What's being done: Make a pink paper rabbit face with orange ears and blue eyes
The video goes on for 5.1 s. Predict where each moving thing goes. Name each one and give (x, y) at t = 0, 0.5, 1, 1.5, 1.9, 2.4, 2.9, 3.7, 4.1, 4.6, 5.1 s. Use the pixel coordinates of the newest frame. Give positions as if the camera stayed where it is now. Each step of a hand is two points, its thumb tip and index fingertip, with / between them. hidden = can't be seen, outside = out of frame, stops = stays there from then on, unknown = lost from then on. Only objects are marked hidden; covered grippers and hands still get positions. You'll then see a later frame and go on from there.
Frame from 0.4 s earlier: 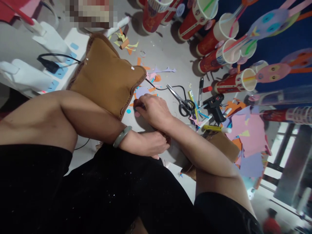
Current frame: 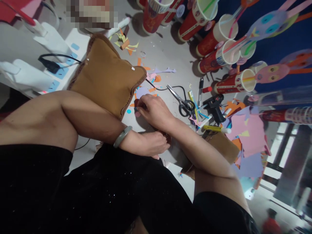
small blue paper dot: hidden (174, 114) (172, 119) (167, 121) stops
left hand: (160, 156)/(165, 140) (159, 156)/(169, 135) stops
right hand: (140, 107)/(138, 109) (175, 112)/(180, 111) (172, 119)/(177, 113) (169, 119)/(171, 114) (168, 119)/(169, 113) (167, 119)/(170, 113) (177, 128)/(176, 125) (173, 126)/(167, 122) (186, 123)/(185, 105) (187, 114)/(192, 102) (197, 108)/(204, 103)

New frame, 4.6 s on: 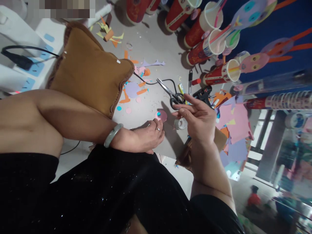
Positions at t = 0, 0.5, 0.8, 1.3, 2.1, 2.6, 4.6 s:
left hand: (153, 150)/(163, 129) (153, 150)/(161, 129) (153, 150)/(162, 129) (153, 149)/(163, 129) (152, 149)/(162, 128) (152, 149)/(162, 129) (157, 147)/(160, 135)
right hand: (177, 107)/(181, 94) (187, 100)/(193, 95) (189, 109)/(196, 99) (179, 130)/(179, 122) (174, 162)/(167, 162) (177, 174)/(165, 165) (122, 105)/(118, 106)

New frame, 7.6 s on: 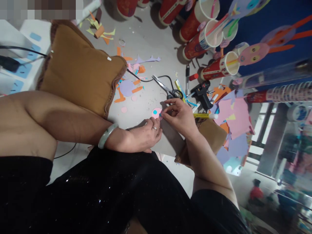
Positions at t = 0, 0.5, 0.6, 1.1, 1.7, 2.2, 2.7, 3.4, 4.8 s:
right hand: (162, 114)/(163, 104) (163, 113)/(163, 104) (164, 113)/(164, 104) (166, 124)/(161, 118) (166, 122)/(160, 113) (165, 123)/(160, 114) (166, 125)/(161, 115) (168, 127)/(167, 125) (176, 124)/(176, 123)

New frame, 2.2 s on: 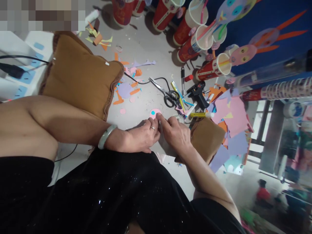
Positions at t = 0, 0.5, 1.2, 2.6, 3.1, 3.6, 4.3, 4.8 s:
left hand: (151, 148)/(158, 127) (151, 148)/(157, 127) (151, 149)/(160, 127) (154, 144)/(162, 127) stops
right hand: (164, 123)/(158, 115) (165, 125)/(159, 116) (166, 127)/(165, 125) (174, 124)/(173, 122) (173, 124)/(173, 122) stops

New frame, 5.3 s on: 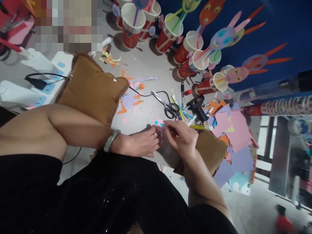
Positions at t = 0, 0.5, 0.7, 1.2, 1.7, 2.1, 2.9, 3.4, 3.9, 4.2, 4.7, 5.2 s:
pink paper oval: (159, 124) (159, 124) (159, 124) (159, 124) (159, 124) (159, 124) (159, 124) (159, 124) (159, 124) (159, 124) (157, 123) (151, 132)
small blue paper dot: (156, 122) (156, 122) (156, 122) (156, 122) (156, 122) (156, 122) (156, 122) (156, 122) (156, 122) (156, 122) (155, 123) (148, 129)
small orange paper strip: hidden hidden hidden hidden hidden hidden (173, 114) (171, 117) (167, 113) (165, 103) (165, 103) (168, 107)
small orange paper strip: hidden hidden hidden hidden hidden hidden hidden hidden (161, 122) (161, 122) (162, 118) (163, 114)
left hand: (155, 154)/(158, 138) (156, 154)/(160, 137) (155, 154)/(160, 137) (156, 154)/(160, 137) (155, 154)/(159, 136) (155, 154)/(159, 136) (166, 153)/(164, 149) (167, 122)/(170, 117) (163, 118)/(166, 117) (159, 106)/(165, 107) (160, 107)/(162, 106) (167, 112)/(165, 109)
right hand: (165, 125)/(161, 122) (141, 102)/(140, 100) (143, 102)/(141, 102) (140, 98)/(136, 96) (140, 97)/(138, 97) (141, 97)/(140, 98) (176, 116)/(181, 117) (169, 120)/(171, 121) (165, 117)/(170, 113) (172, 117)/(170, 117) (161, 144)/(151, 136) (167, 118)/(170, 117)

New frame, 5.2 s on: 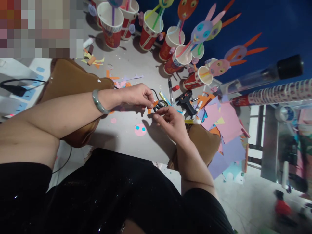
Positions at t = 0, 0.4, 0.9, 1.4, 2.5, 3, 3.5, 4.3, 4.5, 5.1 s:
yellow glue pen: (191, 122) (191, 122) (191, 122) (191, 122) (191, 122) (191, 122) (191, 122) (195, 123) (179, 126) (158, 124)
small orange paper strip: (155, 104) (150, 117) (149, 117) (150, 117) (150, 116) (148, 114) (146, 114) stops
small orange paper strip: (150, 112) (157, 112) (157, 115) (152, 118) (152, 115) (150, 115) (146, 114) stops
left hand: (154, 109)/(152, 106) (154, 116)/(153, 113) (153, 114)/(152, 114) (153, 113)/(152, 113) (151, 112)/(150, 113) (148, 111)/(149, 112) (144, 109)/(144, 110) (142, 110)/(143, 112) (142, 110)/(143, 111) (143, 109)/(145, 111)
right hand: (153, 115)/(157, 114) (154, 110)/(157, 113) (155, 113)/(159, 114) (151, 114)/(155, 115) (148, 114)/(159, 112) (151, 114)/(160, 113) (187, 125)/(203, 113) (188, 122)/(197, 123) (175, 125)/(180, 123) (155, 125)/(157, 122)

